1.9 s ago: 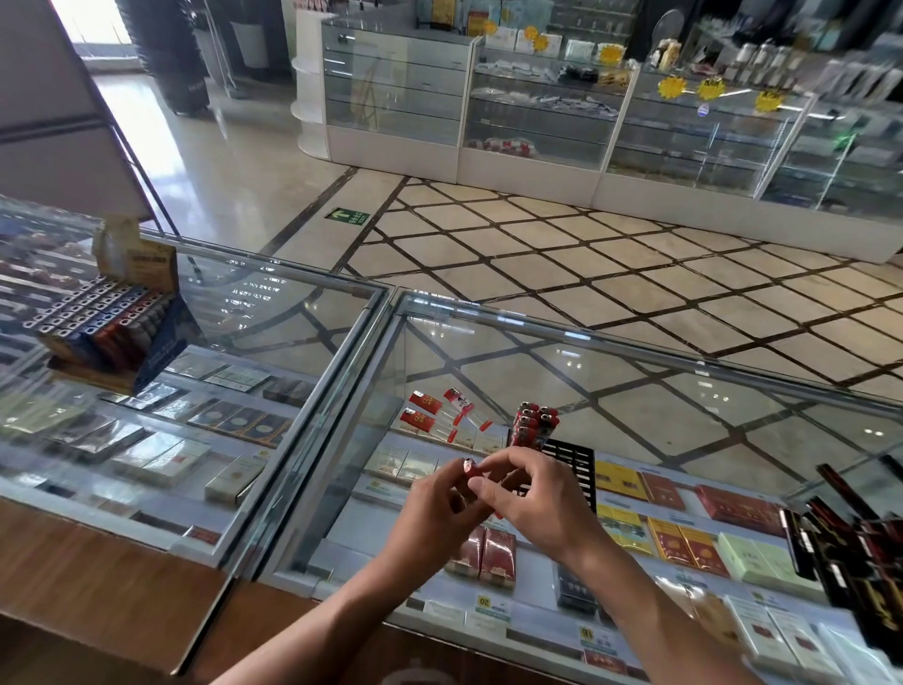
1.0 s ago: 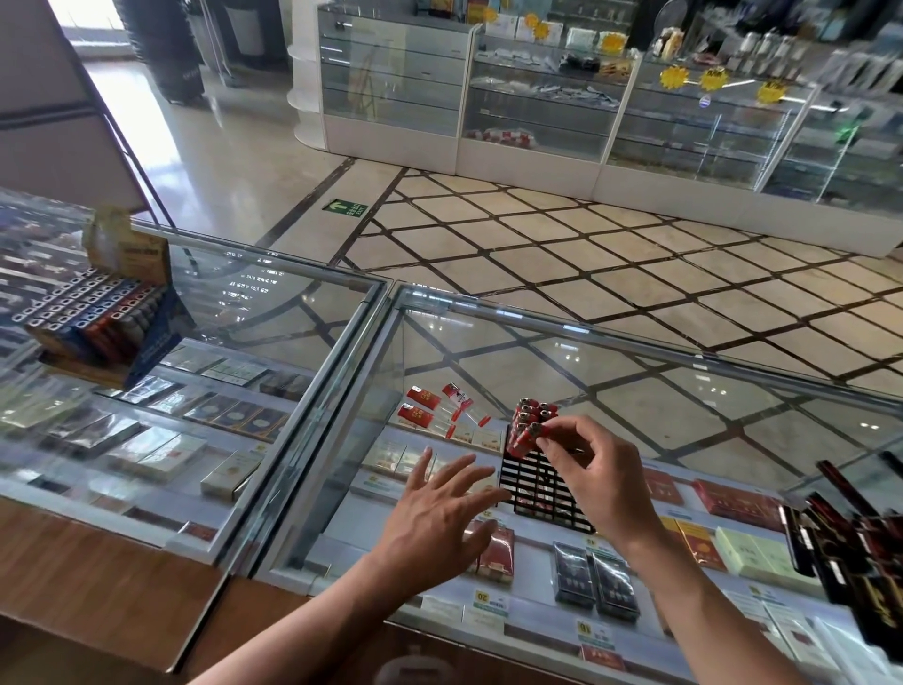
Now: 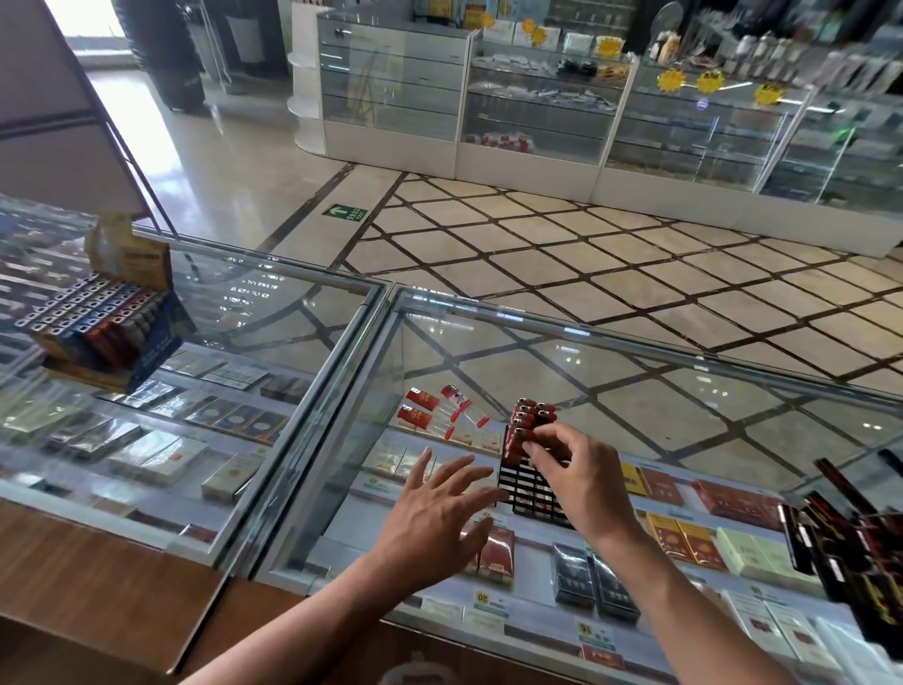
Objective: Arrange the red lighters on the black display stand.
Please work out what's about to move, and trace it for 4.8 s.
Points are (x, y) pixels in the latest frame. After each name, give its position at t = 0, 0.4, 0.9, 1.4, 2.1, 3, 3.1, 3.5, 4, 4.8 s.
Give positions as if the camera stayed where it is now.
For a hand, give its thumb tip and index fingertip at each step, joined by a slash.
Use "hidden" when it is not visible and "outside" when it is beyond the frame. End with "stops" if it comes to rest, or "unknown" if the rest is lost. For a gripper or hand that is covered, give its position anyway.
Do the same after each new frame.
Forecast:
red lighter: (425, 422) (425, 422) hidden hidden (446, 450) (479, 465) (480, 467) (481, 475) (520, 449) (534, 427)
red lighter: (432, 404) (432, 404) hidden hidden hidden hidden hidden hidden (444, 445) (444, 437)
red lighter: (464, 407) (464, 407) (464, 407) hidden hidden (454, 438) (454, 440) (454, 446) (447, 435) (441, 429)
left hand: (493, 520)/(508, 487) (439, 487)/(476, 458) (435, 436)/(461, 396) (444, 429)/(469, 406) (439, 463)/(452, 448) (464, 460)/(471, 453) (465, 460)/(469, 458) (468, 468)/(473, 461) (459, 458)/(463, 452) (457, 441)/(463, 442)
right hand: (530, 445)/(531, 431) (539, 483)/(542, 470) (543, 501)/(542, 486) (535, 504)/(538, 481) (528, 497)/(523, 484) (504, 493)/(505, 474) (495, 494)/(502, 471) (496, 499)/(501, 465) (531, 472)/(520, 463) (523, 441)/(537, 433)

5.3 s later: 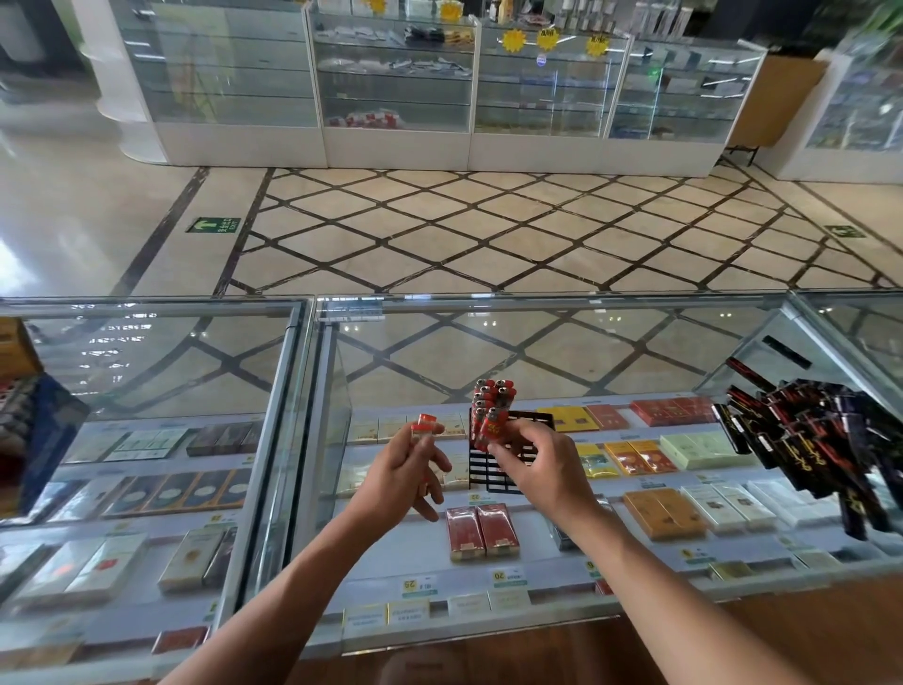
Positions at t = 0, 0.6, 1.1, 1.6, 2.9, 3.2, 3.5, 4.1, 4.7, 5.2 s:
red lighter: (426, 452) (416, 462) (439, 450) (445, 453) (467, 470) (488, 440) (481, 439) stops
red lighter: (423, 432) (419, 433) (425, 440) (429, 439) (430, 440) (428, 440) (427, 439) (427, 442) (444, 448) (464, 458)
left hand: (432, 436)/(444, 430) (423, 430)/(444, 426) (447, 448)/(447, 448) (441, 452)/(446, 457) (437, 436)/(449, 454) (436, 435)/(450, 446) (435, 434)/(447, 441) (428, 432)/(451, 442) (437, 452)/(430, 450) (452, 473)/(446, 467)
right hand: (492, 445)/(495, 433) (487, 451)/(493, 432) (485, 445)/(496, 441) (487, 450)/(498, 441) (476, 477)/(489, 468) (486, 458)/(497, 455) (485, 455)/(491, 446) (483, 457)/(493, 449) (496, 459)/(502, 454) (484, 456)/(488, 449)

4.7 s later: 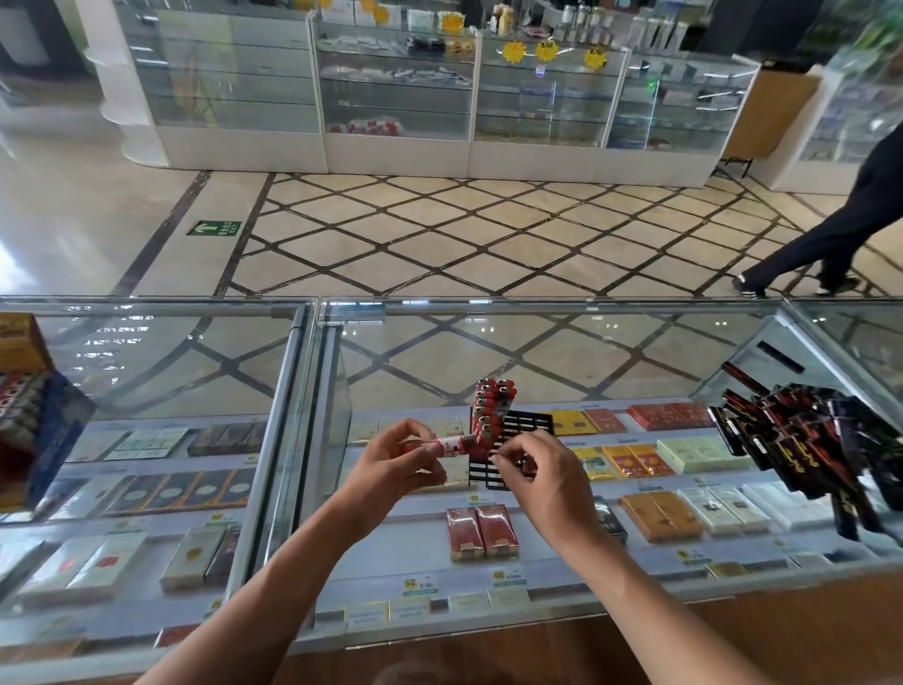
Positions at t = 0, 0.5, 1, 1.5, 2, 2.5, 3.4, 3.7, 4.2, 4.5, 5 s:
red lighter: (447, 446) (467, 456) (520, 432) (503, 406) (503, 411) (502, 409) hidden hidden hidden hidden hidden
black grid display stand: (512, 451) (512, 451) (512, 451) (512, 451) (512, 451) (512, 451) (469, 436) (424, 433) stops
left hand: (441, 450)/(434, 448) (455, 471)/(449, 465) (454, 470)/(462, 464) (447, 466)/(457, 464) (439, 464)/(452, 464) (440, 385)/(458, 372) (414, 381)/(451, 374) (361, 382)/(382, 358) (358, 385)/(373, 366) (360, 383)/(388, 373) (365, 380)/(413, 395)
right hand: (498, 457)/(504, 453) (487, 454)/(490, 448) (535, 413)/(535, 409) (516, 405)/(519, 393) (517, 408)/(519, 395) (543, 381)/(533, 369) (458, 364)/(452, 362) (399, 356)/(410, 354) (406, 430)/(406, 406) (422, 420)/(421, 399) (431, 425)/(433, 407)

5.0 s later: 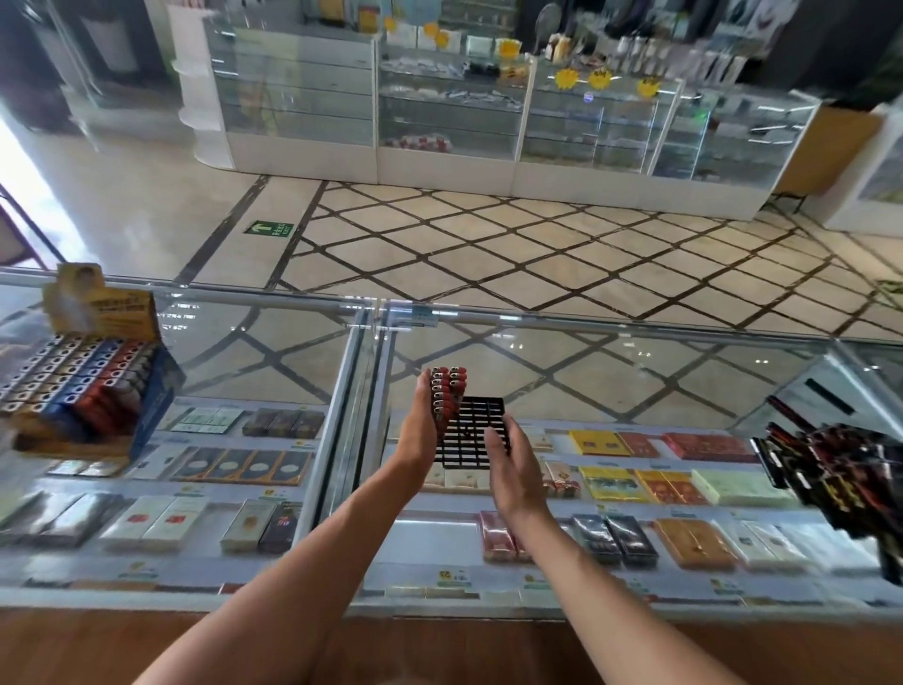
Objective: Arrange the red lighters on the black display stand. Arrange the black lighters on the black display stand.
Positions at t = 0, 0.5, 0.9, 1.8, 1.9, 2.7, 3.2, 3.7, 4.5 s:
left hand: (428, 376)/(469, 395) (459, 367)/(436, 335) (591, 397)/(591, 335) outside outside outside outside outside/(901, 417) outside
right hand: (487, 423)/(485, 407) (502, 418)/(519, 389) (626, 410)/(649, 364) outside outside outside outside outside outside

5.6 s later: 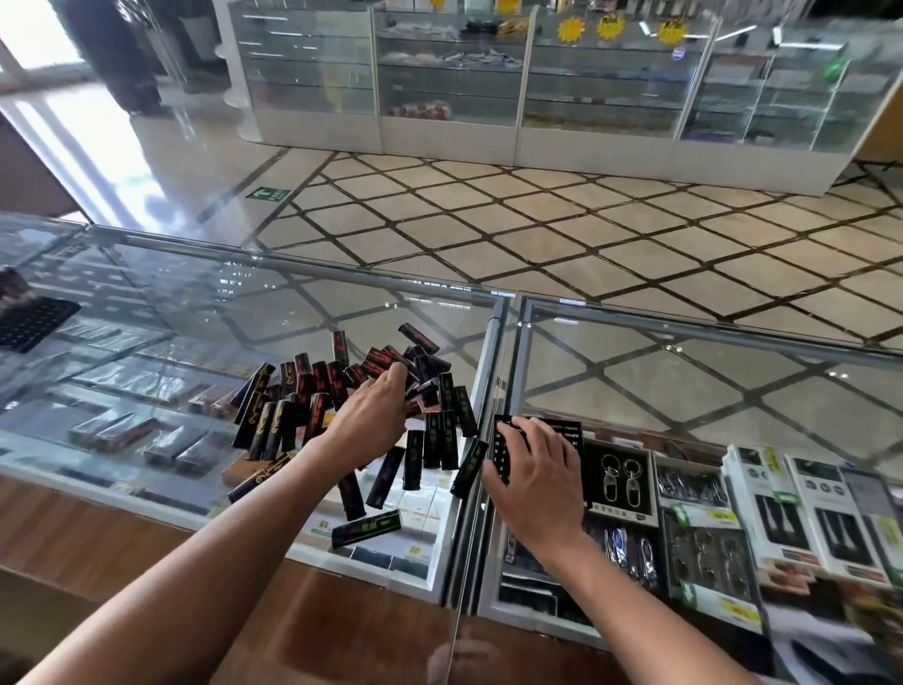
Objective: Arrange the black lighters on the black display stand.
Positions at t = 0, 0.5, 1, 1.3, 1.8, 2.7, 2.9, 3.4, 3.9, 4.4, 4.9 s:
handful of black lighters: (404, 384) (409, 390) (485, 437) (482, 458) (472, 457) (479, 468) (478, 468) (475, 467) (469, 462) (470, 462) (478, 466)
black lighter: hidden hidden hidden hidden hidden (501, 460) (503, 456) (511, 434) (537, 404) (534, 412) (530, 407)
left hand: (393, 405)/(399, 397) (427, 392)/(429, 378) (506, 450)/(521, 422) (510, 464)/(518, 461) (501, 443)/(507, 433) (505, 461)/(515, 442) (505, 465)/(518, 447) (506, 462)/(516, 448) (504, 448)/(494, 459) (496, 465)/(499, 454) (502, 463)/(512, 454)
right hand: (490, 457)/(505, 431) (495, 451)/(515, 412) (463, 495)/(491, 368) (468, 498)/(474, 394) (523, 451)/(532, 411) (515, 437)/(514, 420) (514, 429)/(510, 430) (515, 441)/(518, 439) (541, 412)/(545, 401) (536, 421)/(540, 407) (532, 424)/(538, 411)

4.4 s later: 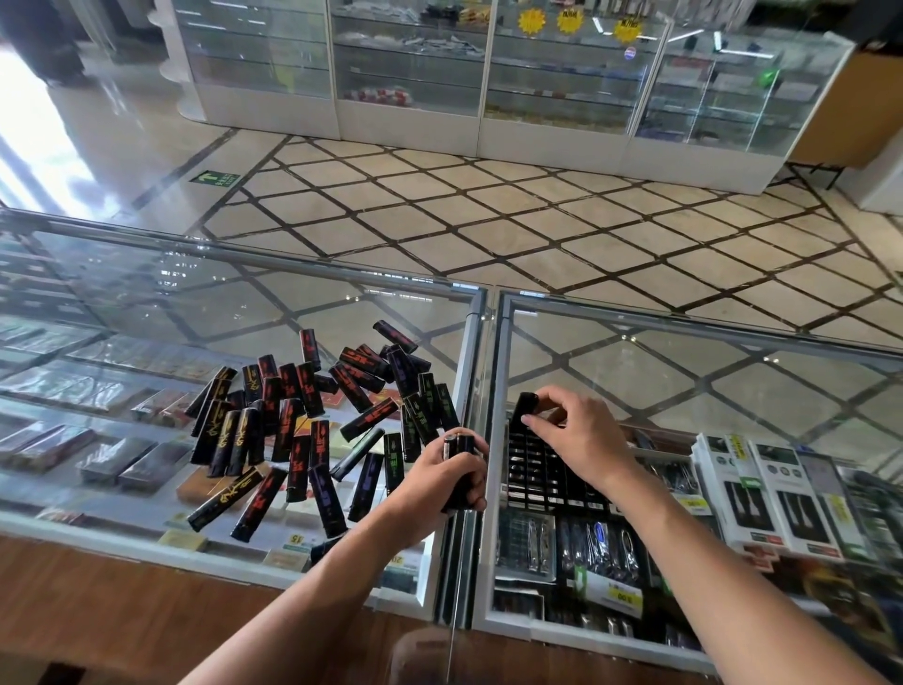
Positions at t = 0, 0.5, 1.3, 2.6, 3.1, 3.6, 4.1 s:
black lighter: hidden hidden (510, 442) (532, 427) (553, 426) (532, 422) (526, 424)
left hand: (486, 470)/(489, 458) (493, 467)/(501, 457) (496, 464)/(506, 457) (480, 441)/(504, 457) stops
right hand: (523, 421)/(527, 406) (522, 425)/(528, 412) (532, 433)/(519, 408) (535, 443)/(534, 430) (539, 436)/(529, 417) (534, 435)/(539, 415) (528, 433)/(536, 420)

